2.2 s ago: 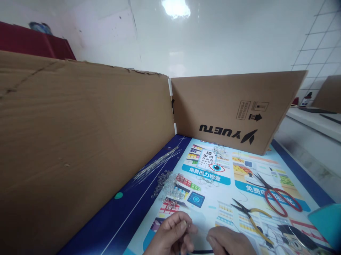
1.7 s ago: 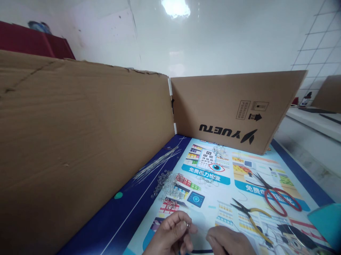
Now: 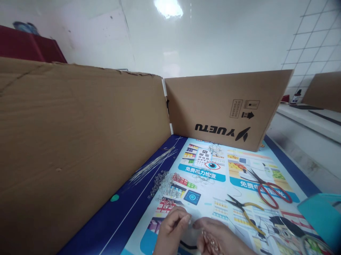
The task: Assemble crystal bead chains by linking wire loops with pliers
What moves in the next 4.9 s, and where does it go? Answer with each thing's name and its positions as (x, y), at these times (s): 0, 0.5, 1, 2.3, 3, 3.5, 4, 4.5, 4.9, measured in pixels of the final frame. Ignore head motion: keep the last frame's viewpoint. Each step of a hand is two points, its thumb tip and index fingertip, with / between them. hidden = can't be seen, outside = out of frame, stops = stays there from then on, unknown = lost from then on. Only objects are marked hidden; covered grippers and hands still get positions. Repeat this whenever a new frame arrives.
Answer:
yellow-handled pliers: (247, 210) (247, 210) (247, 210) (247, 210) (247, 210) (247, 210) (247, 211) (246, 206) (233, 222)
wire strung with clear crystal beads: (210, 242) (194, 221) (202, 230) (210, 234) (210, 237) (212, 233) (202, 225) (209, 233) (210, 235)
left hand: (189, 216)/(190, 226) (179, 205)/(177, 219) (187, 216)/(188, 224) (207, 204)/(210, 204) (209, 213)/(210, 210) (205, 209)/(205, 213) (203, 207)/(205, 211) (204, 207)/(206, 212) (208, 214)/(209, 222)
right hand: (203, 219)/(196, 228) (218, 209)/(215, 206) (218, 208)/(215, 211) (221, 210)/(214, 207) (217, 213)/(213, 219) (217, 218)/(212, 218) (253, 220)/(246, 202) (253, 214)/(245, 206) (232, 229)/(228, 222)

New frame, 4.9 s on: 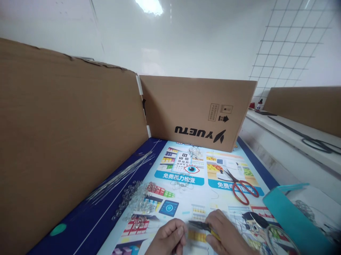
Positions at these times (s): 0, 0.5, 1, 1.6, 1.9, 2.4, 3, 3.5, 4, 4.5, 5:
yellow-handled pliers: (210, 229) (208, 234) (208, 237) (204, 234) (203, 231) (202, 230) (205, 230) (209, 238) (209, 240) (208, 246) (207, 242)
wire strung with clear crystal beads: (185, 250) (187, 252) outside outside outside outside outside outside hidden hidden hidden
left hand: (184, 226)/(185, 234) (185, 230)/(186, 236) (187, 231)/(187, 238) (185, 230)/(186, 239) (185, 228)/(186, 240) (184, 226)/(185, 236) (182, 224)/(184, 230) (185, 231)/(186, 241) (185, 234)/(186, 248) (186, 236)/(186, 250) (186, 235)/(186, 244)
right hand: (209, 236)/(205, 229) (205, 242)/(202, 234) (206, 245)/(204, 238) (205, 235)/(202, 223) (213, 231)/(199, 221) (210, 232)/(197, 220) (208, 236)/(202, 220) (206, 248)/(198, 235) (208, 250)/(199, 240) outside/(202, 250) outside/(202, 247)

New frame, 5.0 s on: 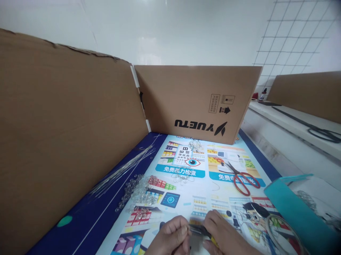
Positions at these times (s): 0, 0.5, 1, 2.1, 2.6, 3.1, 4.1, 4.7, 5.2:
yellow-handled pliers: (208, 232) (209, 238) (205, 237) (216, 210) (216, 210) (216, 210) (216, 210) (216, 213) (217, 209)
wire strung with clear crystal beads: hidden hidden hidden (194, 246) (195, 240) (195, 240) (192, 248) (185, 243) (189, 250)
left hand: (187, 226)/(187, 234) (189, 230)/(189, 236) (188, 230)/(186, 236) (182, 215)/(179, 224) (183, 217)/(183, 223) (186, 221)/(187, 224) (190, 226)/(188, 237) (184, 218)/(184, 229) (186, 219)/(186, 231)
right hand: (205, 247)/(203, 236) (205, 250)/(205, 242) (208, 246)/(203, 237) (209, 227)/(207, 226) (205, 215)/(206, 221) (206, 217)/(206, 223) (203, 231)/(201, 236) (225, 228)/(213, 207) (229, 224)/(218, 211)

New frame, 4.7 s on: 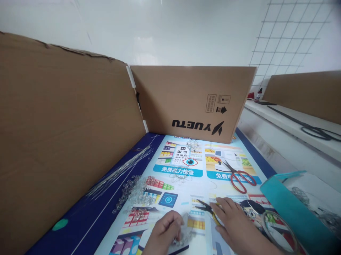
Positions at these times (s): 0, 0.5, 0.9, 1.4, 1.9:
yellow-handled pliers: (213, 210) (214, 207) (214, 220) (211, 224) (210, 222)
wire strung with clear crystal beads: (182, 241) (186, 247) (190, 247) (187, 246) (185, 247)
right hand: (222, 225)/(211, 205) (226, 221)/(215, 208) (216, 226)/(211, 222) (213, 231)/(208, 224) (214, 226)/(208, 217)

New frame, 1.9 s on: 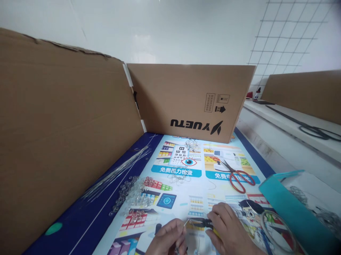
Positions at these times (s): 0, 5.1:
yellow-handled pliers: (209, 224) (210, 233)
left hand: (183, 221)/(183, 235) (190, 237)/(188, 249)
right hand: (213, 227)/(207, 218) (213, 231)/(209, 230)

